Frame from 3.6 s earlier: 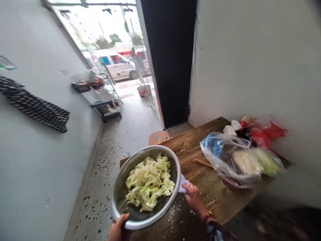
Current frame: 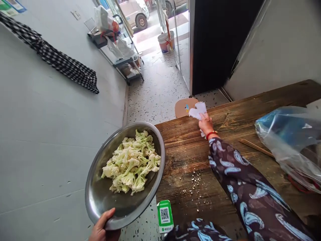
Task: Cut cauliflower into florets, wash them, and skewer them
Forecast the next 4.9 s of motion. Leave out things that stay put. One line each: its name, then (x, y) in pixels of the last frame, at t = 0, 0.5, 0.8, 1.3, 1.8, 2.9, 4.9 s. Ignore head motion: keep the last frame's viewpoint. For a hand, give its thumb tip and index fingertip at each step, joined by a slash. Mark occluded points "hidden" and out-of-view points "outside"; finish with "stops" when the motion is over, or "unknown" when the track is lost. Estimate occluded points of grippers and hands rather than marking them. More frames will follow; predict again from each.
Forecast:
steel bowl of cauliflower florets: (125, 174) (120, 181) (122, 179) (132, 169) (168, 147) (213, 140) (221, 143)
white foam net sleeve: (199, 113) (169, 155) (172, 132) (200, 131) (223, 150) (248, 178) (217, 192)
left hand: (116, 210)/(112, 208) (110, 212)/(107, 212) (112, 214)/(110, 210) (120, 202)/(118, 198) (156, 172)/(154, 170) (202, 158)/(199, 154) unknown
right hand: (200, 122)/(198, 116) (175, 154)/(169, 153) (173, 142)/(166, 138) (199, 143)/(192, 134) (223, 166)/(215, 153) (248, 199)/(240, 181) (211, 196)/(220, 190)

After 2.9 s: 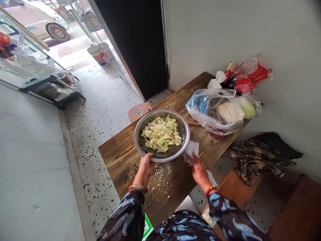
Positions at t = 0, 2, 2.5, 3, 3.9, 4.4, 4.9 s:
steel bowl of cauliflower florets: (162, 135) (169, 134) stops
white foam net sleeve: (192, 152) (179, 176) (177, 174) (175, 176) (149, 174) (129, 178) (113, 183)
right hand: (196, 167)/(188, 157) (177, 184)/(181, 173) (176, 183)/(179, 173) (175, 184)/(174, 175) (154, 180)/(148, 173) (138, 179)/(129, 175) (120, 185)/(111, 185)

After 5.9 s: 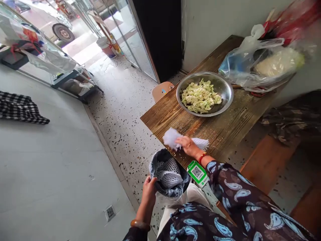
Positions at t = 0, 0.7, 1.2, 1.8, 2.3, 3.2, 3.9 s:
white foam net sleeve: (176, 139) (196, 131) (190, 139) (185, 140) (190, 143) hidden (203, 154)
right hand: (185, 142)/(176, 140) (205, 142)/(197, 134) (196, 150)/(192, 141) (192, 153)/(186, 143) (195, 158)/(190, 148) unknown

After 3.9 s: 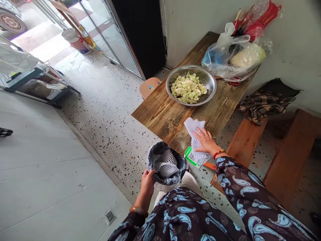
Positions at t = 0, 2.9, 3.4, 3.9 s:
white foam net sleeve: (197, 139) hidden (149, 171) (154, 162)
small trash bin with dark liner: (167, 165) (160, 164) (155, 168) (151, 163)
left hand: (156, 170)/(153, 171) (148, 172)/(146, 171) (141, 175)/(140, 174) (139, 169)/(137, 169)

